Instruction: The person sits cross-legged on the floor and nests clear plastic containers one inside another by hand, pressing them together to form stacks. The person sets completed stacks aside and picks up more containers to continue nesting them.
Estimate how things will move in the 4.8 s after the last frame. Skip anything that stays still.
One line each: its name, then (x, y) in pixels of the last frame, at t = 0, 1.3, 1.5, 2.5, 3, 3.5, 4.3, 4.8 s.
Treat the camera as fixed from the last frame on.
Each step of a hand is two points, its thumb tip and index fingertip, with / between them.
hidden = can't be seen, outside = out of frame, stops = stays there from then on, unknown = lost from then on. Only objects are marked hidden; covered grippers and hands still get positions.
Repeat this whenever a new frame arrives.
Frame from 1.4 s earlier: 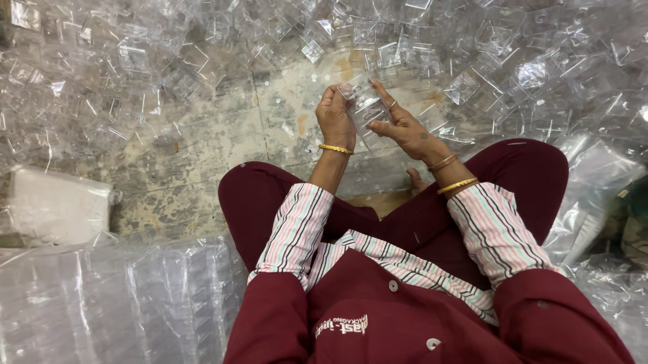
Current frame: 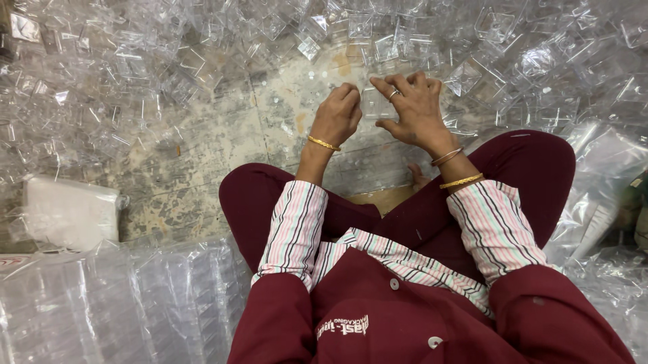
stack of clear plastic containers: (379, 104) (441, 55) (447, 54) (363, 104) stops
left hand: (357, 107)/(357, 101) (396, 48)/(398, 15) (411, 53)/(410, 15) (328, 80)/(326, 77) (324, 83)/(327, 76) (315, 83)/(314, 79) (320, 85)/(317, 79) (326, 85)/(324, 80)
right hand: (377, 126)/(372, 80) (465, 45)/(469, 16) (470, 42)/(473, 21) (372, 103)/(366, 71) (367, 109)/(363, 74) (366, 107)/(362, 73) (362, 115)/(362, 78) (365, 108)/(364, 74)

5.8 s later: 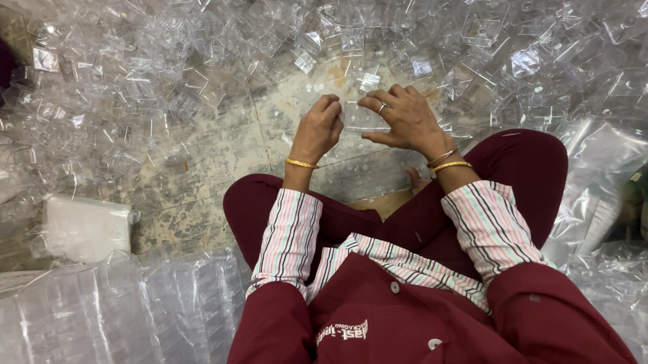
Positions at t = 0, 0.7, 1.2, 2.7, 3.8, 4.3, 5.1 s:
stack of clear plastic containers: (367, 117) (367, 118) (392, 72) (357, 109) (348, 91) (266, 101) (267, 97)
left hand: (338, 118)/(338, 111) (339, 113)/(338, 108) (332, 71)/(329, 56) (318, 90)/(307, 71) (355, 105)/(337, 78) (288, 87)/(239, 96) (411, 152)/(428, 121)
right hand: (364, 137)/(362, 102) (364, 141)/(363, 107) (399, 77)/(411, 37) (363, 117)/(358, 78) (373, 110)/(380, 68) (392, 83)/(405, 58) (419, 65)/(471, 5)

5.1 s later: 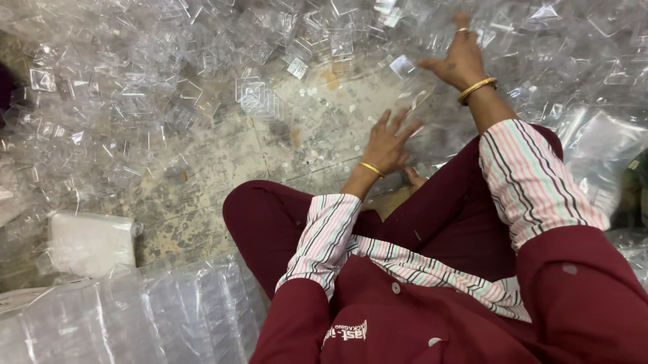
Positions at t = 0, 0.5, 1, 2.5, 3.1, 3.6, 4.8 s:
stack of clear plastic containers: hidden hidden (361, 124) (385, 93) (355, 105) (366, 96) (341, 123)
left hand: (408, 149)/(423, 118) (365, 142)/(364, 109) (327, 138)/(342, 101) (380, 141)/(343, 100) (349, 123)/(321, 109) (357, 121)/(329, 94) (322, 116)/(322, 110)
right hand: (411, 62)/outside (402, 59)/(399, 38) (365, 154)/(367, 99) (408, 85)/(404, 56) (366, 114)/(367, 89) (379, 102)/(375, 84) (347, 137)/(343, 101)

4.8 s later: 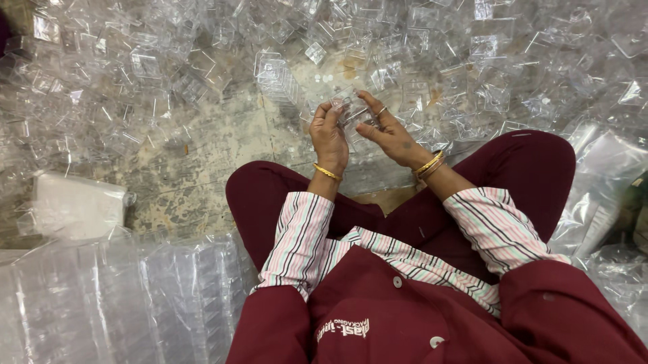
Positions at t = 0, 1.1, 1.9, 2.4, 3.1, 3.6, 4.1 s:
stack of clear plastic containers: (354, 113) (363, 104) (399, 75) (388, 122) (353, 114) (358, 116) (361, 115)
left hand: (336, 104)/(336, 98) (344, 106)/(345, 103) (361, 139)/(370, 103) (359, 132)/(384, 106) (331, 105)/(327, 98) (333, 102)/(333, 95) (338, 102)/(338, 98)
right hand: (359, 128)/(359, 92) (376, 107)/(371, 83) (407, 73)/(414, 49) (383, 137)/(384, 118) (357, 128)/(361, 94) (369, 117)/(364, 101) (372, 111)/(365, 98)

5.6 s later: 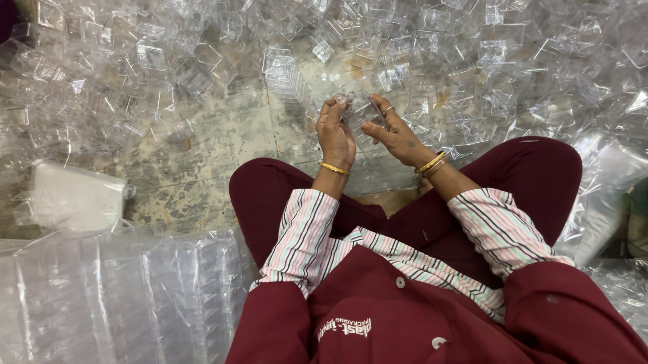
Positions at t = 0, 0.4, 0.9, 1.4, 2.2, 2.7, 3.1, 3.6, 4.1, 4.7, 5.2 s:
stack of clear plastic containers: (361, 115) (362, 115) (366, 106) (368, 99) (391, 102) (391, 99) (397, 98) (382, 93) (431, 74) (379, 115) (378, 122)
left hand: (340, 99)/(339, 95) (342, 100)/(343, 94) (350, 105)/(338, 97) (376, 109)/(347, 80) (396, 131)/(380, 88) (395, 127)/(372, 83) (397, 132)/(373, 86) (382, 122)/(355, 77) (406, 124)/(402, 111) (350, 98)/(353, 86) (346, 99)/(348, 90)
right hand: (366, 127)/(370, 97) (371, 120)/(375, 96) (378, 111)/(376, 92) (391, 98)/(381, 80) (403, 92)/(403, 90) (416, 84)/(408, 87) (416, 85)/(417, 88) (394, 96)/(402, 63) (454, 65)/(434, 57) (379, 119)/(386, 73) (401, 108)/(374, 95)

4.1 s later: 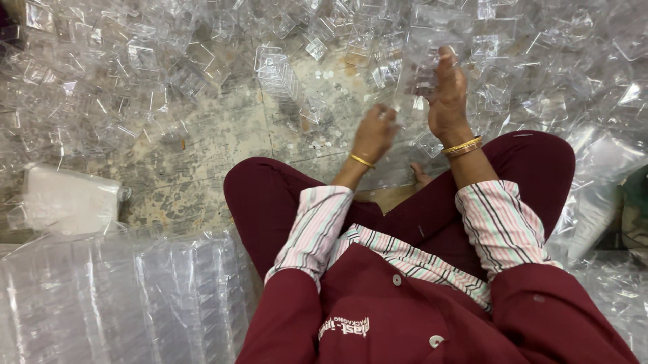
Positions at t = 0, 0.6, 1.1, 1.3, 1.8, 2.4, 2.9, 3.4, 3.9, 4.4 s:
stack of clear plastic containers: (425, 69) (374, 111) (373, 118) (378, 121) (378, 106) (393, 75) (362, 115) (371, 97) (355, 64) (249, 37)
left hand: (402, 120)/(397, 107) (344, 95)/(347, 82) (340, 96)/(342, 87) (336, 93)/(340, 85) (346, 96)/(336, 87) (341, 104)/(331, 96) (332, 85)/(327, 74) (375, 101)/(327, 60) (368, 99)/(337, 70) (281, 43)/(223, 45)
right hand: (448, 59)/(428, 52) (373, 115)/(380, 68) (396, 104)/(369, 91) (397, 97)/(367, 102) (404, 92)/(375, 80) (414, 78)/(403, 49) (369, 123)/(367, 82) (401, 94)/(375, 78) (389, 99)/(391, 59) (372, 106)/(376, 68)

